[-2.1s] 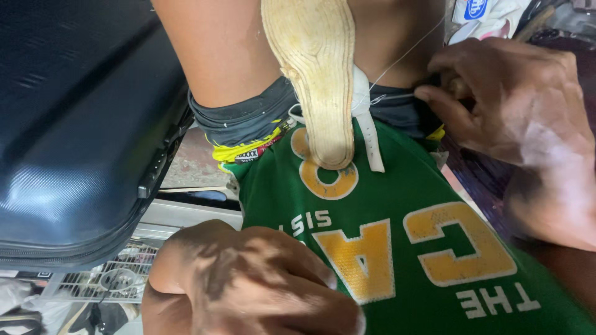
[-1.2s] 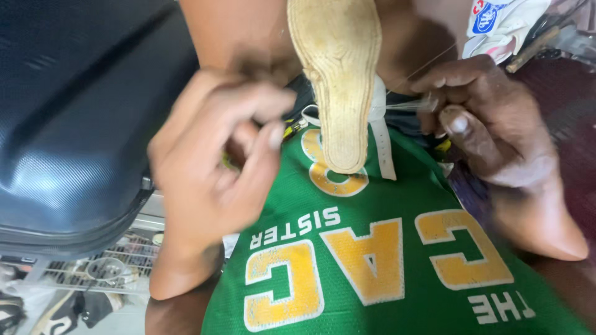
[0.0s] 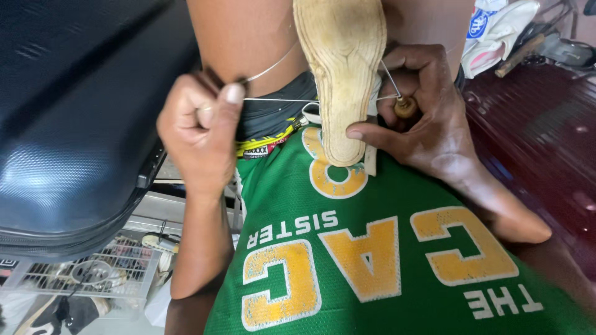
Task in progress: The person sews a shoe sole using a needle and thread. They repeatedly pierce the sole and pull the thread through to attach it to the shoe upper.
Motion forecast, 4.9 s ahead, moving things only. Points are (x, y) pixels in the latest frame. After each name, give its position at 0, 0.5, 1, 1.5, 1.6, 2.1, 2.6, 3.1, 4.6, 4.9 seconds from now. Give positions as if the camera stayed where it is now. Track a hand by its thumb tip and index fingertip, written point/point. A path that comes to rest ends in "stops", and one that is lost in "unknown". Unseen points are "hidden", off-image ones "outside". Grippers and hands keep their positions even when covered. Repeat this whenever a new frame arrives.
white sandal with tan sole: (343, 70) (339, 68) (339, 68) (339, 68) (339, 68) (339, 68) (340, 64) (315, 62) (314, 54) (318, 59)
wooden-handled sewing awl: (403, 102) (444, 119) (433, 104) (488, 86) (475, 89) (455, 67) (466, 87) (420, 94) hidden hidden
white sewing thread: (275, 100) (304, 102) (392, 107) (426, 91) (392, 104) (387, 107) (428, 68) hidden (390, 36) (390, 36)
left hand: (235, 87)/(214, 126) (305, 122)/(294, 98) (258, 101)/(257, 117) (314, 117)/(288, 108) (314, 120)/(278, 115) (293, 113)/(249, 128) (337, 102)/(316, 81) (289, 81)/(298, 60) (313, 102)/(292, 78) (332, 104)/(309, 64)
right hand: (352, 128)/(391, 67) (413, 150)/(426, 69) (404, 113)/(413, 101) (511, 68)/(483, 83) (494, 67)/(473, 88) (431, 62)/(426, 86) (509, 46)/(445, 66) (416, 125)/(419, 76) (401, 107)/(365, 79) (402, 118)/(363, 80)

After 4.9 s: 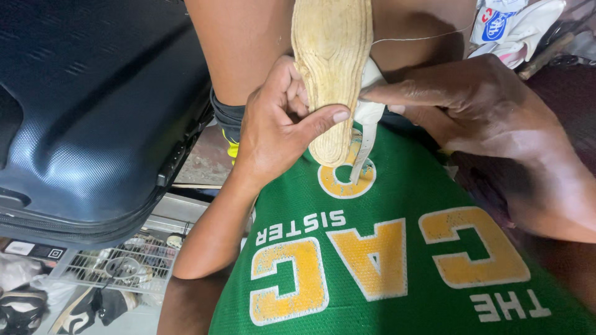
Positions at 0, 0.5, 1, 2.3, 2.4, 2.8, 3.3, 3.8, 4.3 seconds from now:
wooden-handled sewing awl: hidden hidden (377, 99) (366, 99) (366, 99) (359, 100) (376, 100) (367, 99) (367, 98)
left hand: (347, 107)/(324, 70) (347, 113)/(318, 81) (346, 114)/(325, 61) (340, 112)/(329, 86) (341, 111)/(328, 88) (338, 114)/(328, 97) (339, 105)/(334, 76) (335, 108)/(325, 91) (340, 107)/(328, 80)
right hand: (418, 121)/(378, 84) (404, 123)/(376, 91) (428, 110)/(393, 87) (410, 119)/(377, 89) (410, 116)/(375, 88) (403, 116)/(370, 92) (420, 121)/(381, 94) (411, 117)/(377, 94) (409, 123)/(377, 97)

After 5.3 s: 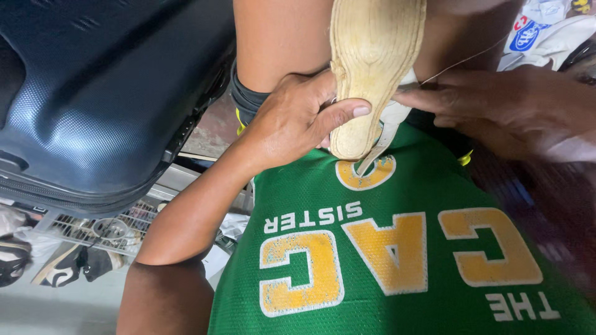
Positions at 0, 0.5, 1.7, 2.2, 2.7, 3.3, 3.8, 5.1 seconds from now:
white sandal with tan sole: (372, 63) (368, 65) (369, 64) (376, 59) (379, 66) (374, 73) (374, 72) (391, 62)
wooden-handled sewing awl: hidden hidden (394, 98) (412, 100) (412, 100) (410, 104) (417, 109) (428, 93)
white sewing thread: (454, 65) (454, 65) (454, 65) (454, 65) (456, 68) (453, 76) (454, 73) (471, 66)
left hand: (365, 106)/(367, 82) (367, 104)/(358, 79) (354, 108)/(361, 89) (350, 111)/(346, 81) (347, 116)/(348, 84) (346, 116)/(344, 92) (340, 115)/(332, 86) (362, 110)/(342, 70)
right hand: (438, 119)/(399, 95) (428, 128)/(405, 91) (431, 119)/(404, 89) (451, 124)/(422, 98) (450, 126)/(425, 111) (444, 118)/(422, 100) (436, 130)/(411, 107) (475, 112)/(444, 92)

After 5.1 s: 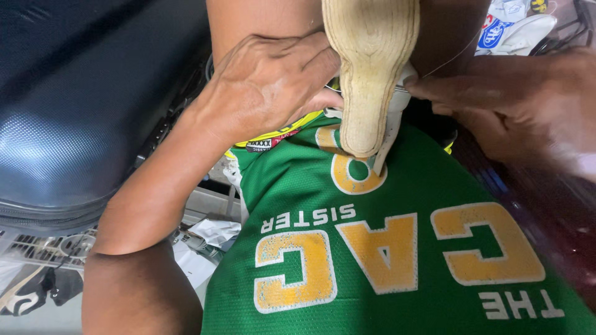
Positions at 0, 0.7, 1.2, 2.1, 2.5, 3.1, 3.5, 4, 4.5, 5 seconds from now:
white sandal with tan sole: (371, 60) (368, 57) (365, 59) (367, 59) (379, 49) outside outside (388, 23) (371, 48) (370, 58)
wooden-handled sewing awl: (406, 89) (411, 90) (411, 88) (399, 85) (419, 74) (470, 37) (450, 47) (423, 59) (404, 78) (416, 85)
white sewing thread: (449, 61) hidden hidden hidden hidden (409, 46) (444, 16) (457, 20) (468, 24) (471, 28)
left hand: (344, 108)/(323, 68) (341, 104)/(319, 66) (334, 101)/(315, 65) (332, 104)/(312, 65) (331, 113)/(321, 56) (432, 84)/(395, 28) (471, 50)/(440, 10) (359, 81)/(337, 58) (350, 92)/(325, 82) (350, 98)/(342, 79)
right hand: (450, 108)/(421, 88) (432, 102)/(417, 79) (436, 100)/(425, 82) (418, 103)/(440, 74) (433, 76)/(446, 52) (487, 17)/(464, 23) (479, 22)/(467, 17) (413, 81)/(418, 49) (395, 93)/(410, 70) (386, 107)/(434, 89)

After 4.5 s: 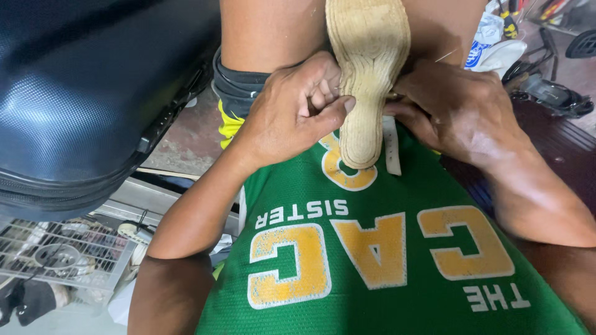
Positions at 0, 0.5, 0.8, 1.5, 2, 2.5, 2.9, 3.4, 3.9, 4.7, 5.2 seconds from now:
white sandal with tan sole: (368, 70) (368, 77) (368, 77) (369, 79) (370, 82) (366, 79) (371, 79) (370, 77) (372, 76) (374, 77) (391, 78)
wooden-handled sewing awl: (395, 97) (404, 103) (406, 101) (408, 109) (407, 105) (406, 102) (410, 106) (409, 102) (406, 103) (404, 103) (424, 94)
white sewing thread: (447, 56) (451, 58) (453, 57) (453, 62) (411, 77) (370, 92) (338, 103) (335, 100) (337, 100) hidden hidden
left hand: (350, 105)/(328, 95) (350, 110)/(344, 93) (348, 109)/(350, 84) (346, 111)/(350, 91) (350, 110)/(349, 90) (345, 107)/(348, 87) (336, 121)/(331, 87) (346, 121)/(337, 80) (344, 125)/(335, 86) (350, 120)/(334, 86) (368, 115)/(352, 78)
right hand: (387, 109)/(400, 90) (379, 121)/(420, 108) (385, 122)/(421, 103) (402, 122)/(398, 100) (386, 118)/(411, 109) (385, 117)/(412, 97) (429, 114)/(399, 94) (414, 116)/(404, 91) (407, 115)/(399, 95) (407, 118)/(403, 95) (419, 100)/(419, 89)

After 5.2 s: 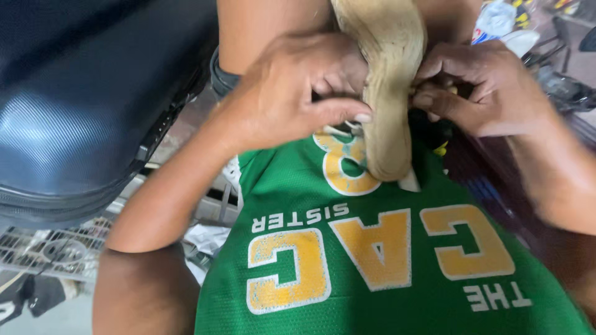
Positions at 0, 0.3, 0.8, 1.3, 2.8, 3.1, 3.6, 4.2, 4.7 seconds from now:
white sandal with tan sole: (389, 76) (404, 64) (406, 37) outside outside outside outside (394, 60) (376, 67)
wooden-handled sewing awl: (424, 90) (434, 85) (441, 58) (452, 15) hidden hidden hidden (433, 92) (405, 93)
white sewing thread: hidden hidden hidden hidden outside (510, 20) (478, 60) (340, 62) (341, 87)
left hand: (365, 117)/(349, 80) (371, 98)/(364, 78) (314, 57)/(331, 89) (351, 139)/outside (273, 18)/(272, 3) (443, 64)/outside (400, 72)/(388, 78) (329, 60)/(347, 55) (332, 90)/(338, 79)
right hand: (419, 97)/(419, 85) (420, 103)/(429, 80) (426, 71)/(422, 65) (440, 21)/(450, 8) (585, 49)/(543, 39) (555, 70)/(520, 50) (542, 73)/(512, 41) (429, 100)/(425, 81) (410, 108)/(410, 90)

